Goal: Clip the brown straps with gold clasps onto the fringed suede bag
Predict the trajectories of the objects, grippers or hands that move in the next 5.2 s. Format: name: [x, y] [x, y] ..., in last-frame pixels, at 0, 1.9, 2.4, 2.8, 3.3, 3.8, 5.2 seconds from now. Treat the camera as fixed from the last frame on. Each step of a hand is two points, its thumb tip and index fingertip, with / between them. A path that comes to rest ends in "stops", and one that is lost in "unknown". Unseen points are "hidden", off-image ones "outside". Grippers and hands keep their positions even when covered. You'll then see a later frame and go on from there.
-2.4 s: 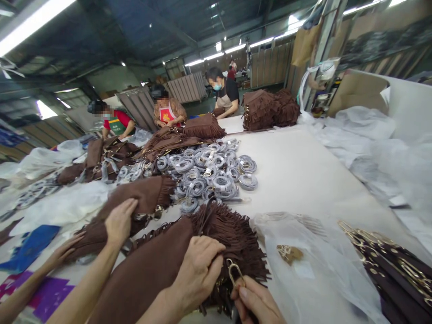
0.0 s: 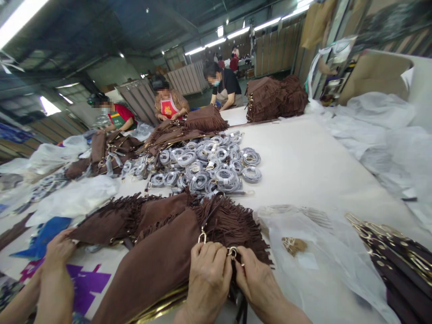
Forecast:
brown fringed suede bag: [177, 254] [204, 221] [204, 221] [204, 221] [182, 251] [184, 249] [188, 245]
brown strap with gold clasp: [238, 286] [191, 229] stops
brown strap with gold clasp: hidden hidden [399, 305] [419, 319] [247, 301] [245, 302] [245, 291]
right hand: [240, 262]/[231, 254] [304, 274]/[299, 274] [371, 251]/[364, 244] [395, 270]/[383, 269] [247, 277]/[243, 276] [247, 267]/[238, 259] [238, 250]/[232, 245]

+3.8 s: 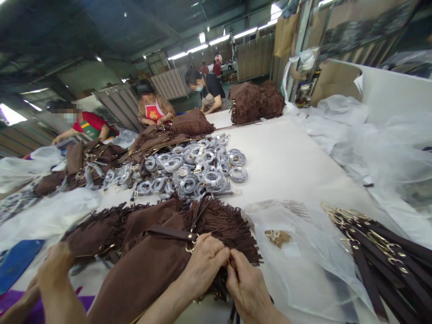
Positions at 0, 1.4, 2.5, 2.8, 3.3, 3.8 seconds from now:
brown fringed suede bag: [172, 255] [175, 250] [176, 252] [178, 250] [179, 241] [176, 250]
brown strap with gold clasp: [233, 297] [234, 287] [237, 297] [236, 303] stops
left hand: [225, 248]/[222, 266] [216, 249]/[218, 254] [221, 269]/[214, 277] [215, 259]/[224, 255] [204, 252]/[211, 261] [202, 292]/[203, 274]
right hand: [235, 264]/[226, 257] [226, 249]/[220, 244] [232, 291]/[223, 284] [230, 273]/[225, 271] [235, 268]/[232, 276] [237, 267]/[233, 273]

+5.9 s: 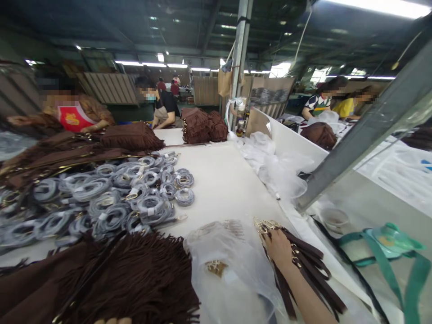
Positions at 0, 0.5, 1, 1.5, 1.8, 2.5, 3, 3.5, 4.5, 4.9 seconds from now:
brown fringed suede bag: [95, 283] [95, 283] outside outside outside outside outside outside outside outside
brown strap with gold clasp: [282, 274] [232, 315] outside outside outside outside outside outside outside outside
right hand: [268, 234]/[267, 235] [227, 299]/[213, 297] outside outside outside [150, 315]/[141, 314] [140, 311]/[134, 313] outside outside outside

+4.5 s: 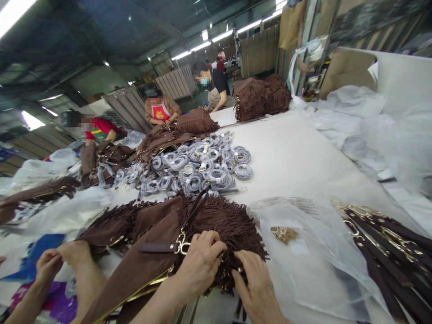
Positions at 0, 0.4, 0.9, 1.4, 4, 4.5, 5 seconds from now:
brown fringed suede bag: [172, 245] [171, 244] [174, 243] [175, 242] [183, 230] stops
brown strap with gold clasp: hidden hidden hidden hidden [386, 288] [378, 286] [342, 293]
left hand: [212, 259]/[226, 253] [215, 258]/[224, 256] [215, 267]/[227, 247] [224, 273]/[228, 248] unknown
right hand: [238, 271]/[234, 258] [237, 271]/[236, 288] unknown

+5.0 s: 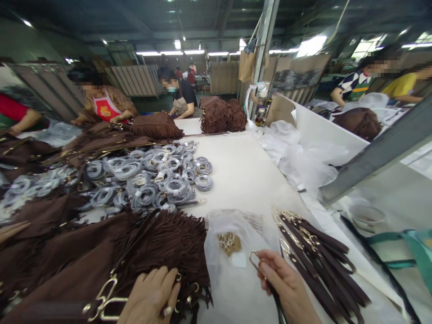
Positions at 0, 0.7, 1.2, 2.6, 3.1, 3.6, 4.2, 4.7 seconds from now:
brown fringed suede bag: [108, 268] [91, 287] [96, 285] [103, 282] [104, 283] [104, 281] [98, 287] [102, 281]
brown strap with gold clasp: [273, 293] [218, 294] [184, 317] [189, 294] [181, 296] [180, 295] [188, 307] [177, 253]
left hand: [176, 282]/[181, 272] [177, 281]/[175, 298] [171, 282]/[172, 298] [173, 280]/[176, 285] [170, 279]/[175, 281] [169, 279]/[173, 279] [165, 274]/[166, 284] [158, 259]/[151, 280]
right hand: [261, 261]/[256, 259] [190, 297]/[180, 307] [177, 309]/[171, 295] [194, 275]/[187, 268] [186, 274]/[181, 266] [187, 288]/[180, 280] [179, 273]/[170, 267] [181, 299]/[172, 290]

